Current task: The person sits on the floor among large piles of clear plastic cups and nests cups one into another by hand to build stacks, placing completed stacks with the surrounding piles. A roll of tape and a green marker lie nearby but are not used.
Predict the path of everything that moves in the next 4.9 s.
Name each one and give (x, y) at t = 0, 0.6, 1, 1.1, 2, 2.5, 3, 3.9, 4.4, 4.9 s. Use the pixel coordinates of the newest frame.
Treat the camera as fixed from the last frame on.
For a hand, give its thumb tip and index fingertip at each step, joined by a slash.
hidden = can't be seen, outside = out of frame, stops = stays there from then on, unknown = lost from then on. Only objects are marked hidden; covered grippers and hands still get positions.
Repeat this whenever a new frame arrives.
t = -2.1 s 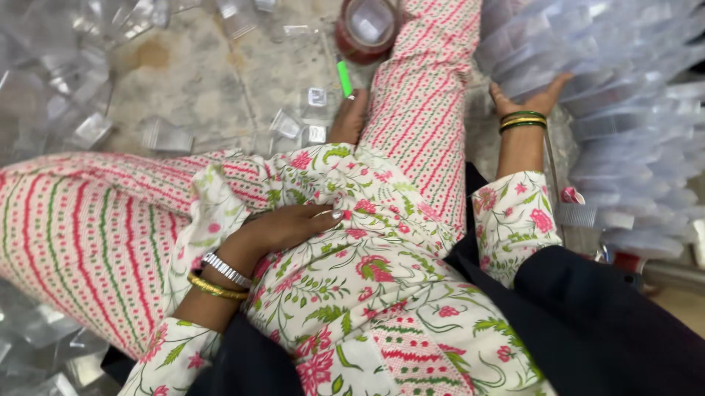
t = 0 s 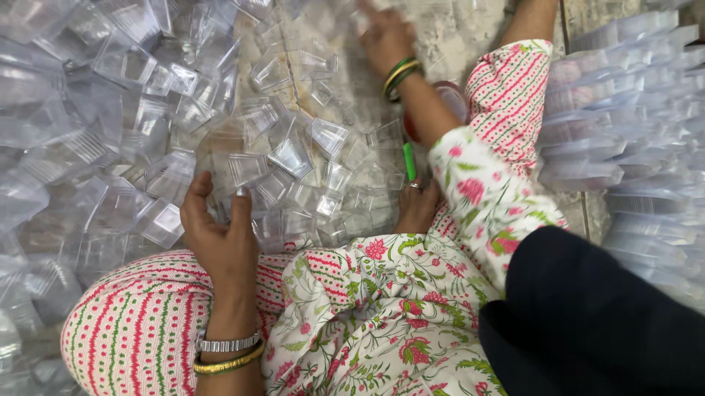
clear plastic cup: hidden (351, 92) (427, 128) (437, 129) (435, 123) (435, 123) (435, 123) (435, 123) hidden hidden
clear plastic cup: hidden hidden hidden hidden (299, 116) (362, 177) (352, 270) (374, 273) (483, 164) (474, 162)
left hand: (242, 194)/(207, 176) (238, 216)/(209, 198) (235, 230)/(216, 214) (235, 234)/(216, 219) (228, 225)/(208, 208) (256, 242)/(246, 219) (350, 318)/(339, 273) (364, 323)/(355, 277) (325, 299)/(310, 258) (337, 285)/(333, 255)
right hand: (344, 25)/outside (359, 96)/(362, 75) (453, 129)/(456, 115) (473, 143)/(471, 129) (302, 109)/(295, 70) (371, 168)/(367, 148) (366, 262)/(367, 242) (390, 254)/(393, 250) (523, 149)/(533, 149) (428, 207)/(432, 200)

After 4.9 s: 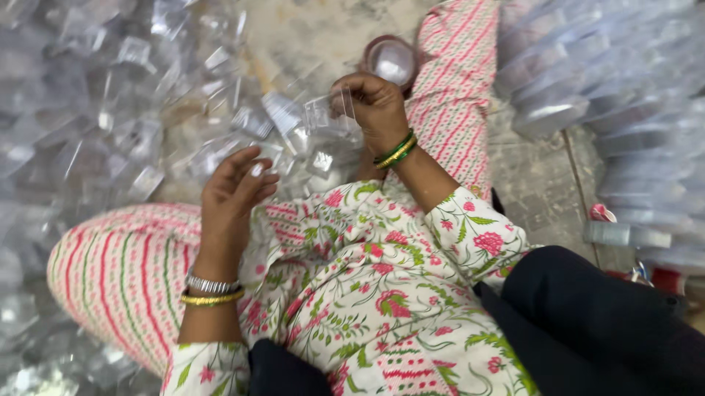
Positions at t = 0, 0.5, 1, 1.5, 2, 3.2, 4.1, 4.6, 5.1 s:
stack of clear plastic cups: (328, 112) (299, 164) (306, 156) (305, 159) (299, 161) (255, 181) (233, 178) (244, 182) (248, 175)
clear plastic cup: hidden hidden hidden hidden hidden hidden (275, 106) (282, 111) (282, 144)
left hand: (255, 172)/(255, 151) (273, 181)/(276, 160) (281, 183)/(280, 167) (278, 182)/(280, 171) (284, 184)/(275, 158) (263, 166)/(256, 157) (228, 149)/(230, 159) (252, 160)/(247, 159) (270, 178)/(256, 143)
right hand: (336, 98)/(336, 89) (307, 147)/(300, 140) (307, 144)/(300, 135) (307, 144)/(298, 139) (305, 147)/(296, 134) (317, 106)/(315, 94) (302, 116)/(287, 106) (276, 93)/(272, 83) (289, 134)/(279, 121)

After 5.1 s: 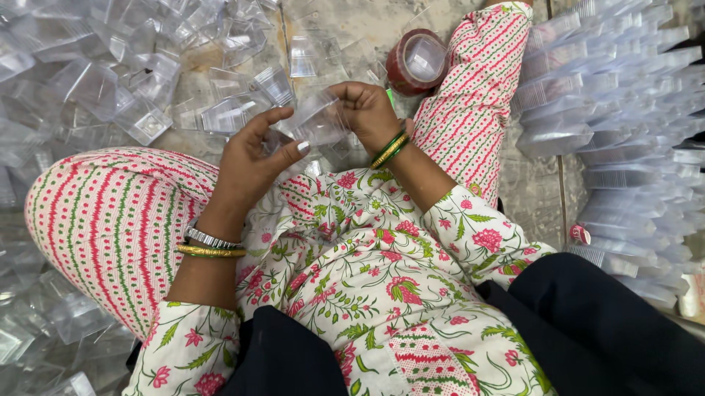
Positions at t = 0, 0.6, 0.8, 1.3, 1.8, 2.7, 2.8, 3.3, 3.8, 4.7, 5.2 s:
stack of clear plastic cups: (281, 143) (254, 133) (247, 127) (221, 110) (219, 117) (212, 118) (203, 118) (237, 138) (257, 143) (270, 148) (285, 167)
left hand: (303, 149)/(293, 112) (251, 110)/(240, 103) (240, 99)/(231, 95) (204, 73)/(203, 81) (204, 78)/(200, 84) (193, 80)/(192, 70) (168, 73)/(176, 71) (227, 92)/(234, 95) (277, 129)/(269, 102) (271, 127)/(274, 100) (274, 158)/(294, 135)
right hand: (325, 110)/(317, 95) (359, 64)/(355, 48) (342, 65)/(345, 47) (281, 35)/(274, 22) (305, 84)/(300, 74) (245, 68)/(224, 46) (256, 77)/(238, 56) (292, 101)/(289, 83) (321, 109)/(313, 96) (331, 111)/(329, 98) (330, 110)/(336, 85)

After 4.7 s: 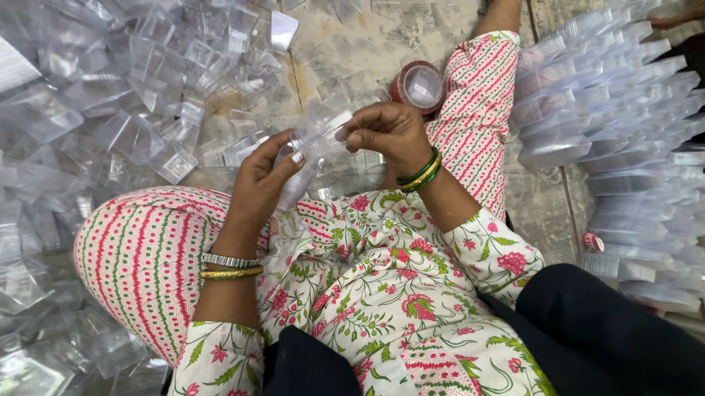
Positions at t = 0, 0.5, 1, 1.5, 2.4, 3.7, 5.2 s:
stack of clear plastic cups: (297, 176) (312, 192) (318, 208) (321, 197) (242, 160) (248, 163) (302, 193)
clear plastic cup: hidden hidden hidden hidden hidden (316, 130) (324, 146)
left hand: (298, 157)/(299, 133) (303, 184)/(319, 162) (313, 193)/(327, 173) (312, 191)/(324, 171) (209, 137)/(216, 118) (220, 135)/(234, 124) (314, 171)/(308, 178)
right hand: (353, 139)/(350, 128) (357, 139)/(362, 118) (359, 148)/(354, 138) (563, 122)/(562, 108) (314, 140)/(300, 125) (334, 139)/(335, 131) (358, 139)/(358, 128)

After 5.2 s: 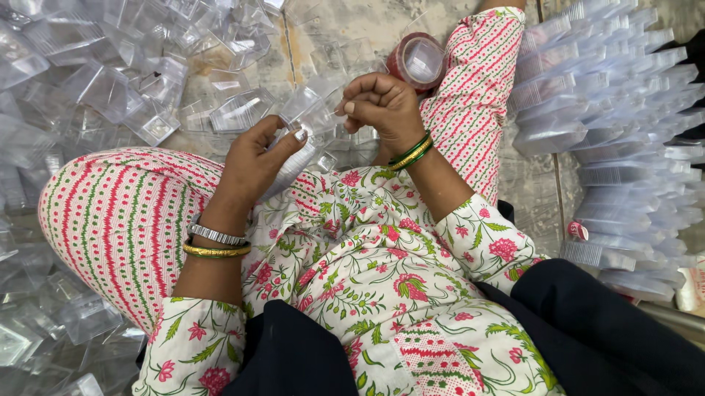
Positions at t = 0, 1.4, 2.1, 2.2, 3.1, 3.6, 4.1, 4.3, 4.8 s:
stack of clear plastic cups: (289, 160) (292, 156) (295, 154) (295, 154) (298, 155) (296, 156) (298, 150) (295, 153) (299, 141)
clear plastic cup: (314, 110) (314, 106) (304, 101) (303, 100) (312, 111) (314, 108) (351, 84) (408, 55) (420, 58)
left hand: (302, 137)/(295, 144) (300, 136)/(297, 141) (301, 135)/(300, 140) (300, 135)/(302, 138) (304, 140)/(300, 148) (303, 137)/(305, 138) (299, 135)/(288, 146) (284, 138)/(295, 130) (289, 130)/(294, 126)
right hand: (350, 105)/(350, 93) (364, 102)/(353, 93) (373, 86)/(370, 76) (361, 101)/(353, 87) (356, 128)/(343, 120) (354, 120)/(360, 118) (376, 101)/(379, 100) (429, 61)/(430, 60) (446, 41)/(444, 26)

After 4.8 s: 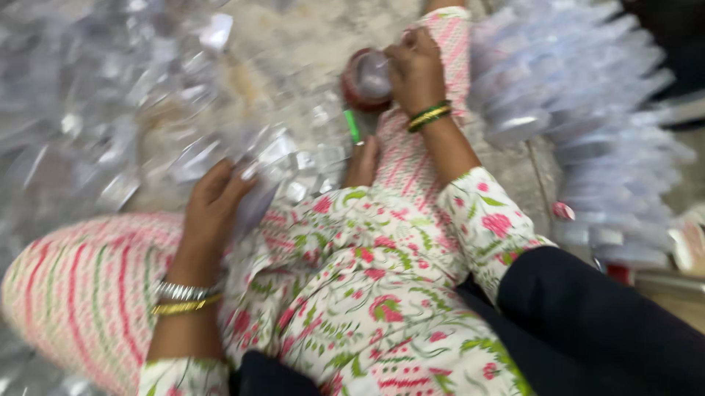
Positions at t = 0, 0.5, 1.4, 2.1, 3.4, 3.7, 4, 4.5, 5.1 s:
stack of clear plastic cups: (259, 185) (261, 186) (217, 158) (218, 150) (278, 183) (286, 174) (294, 154) (300, 146) (303, 143)
left hand: (247, 177)/(251, 172) (258, 173)/(261, 176) (199, 136)/(197, 116) (153, 118)/(208, 105) (251, 173)/(255, 148) (255, 173)/(258, 147) (247, 176)/(265, 161) (254, 177)/(272, 173) (259, 177)/(276, 185)
right hand: (387, 62)/(381, 49) (302, 138)/(290, 122) unknown

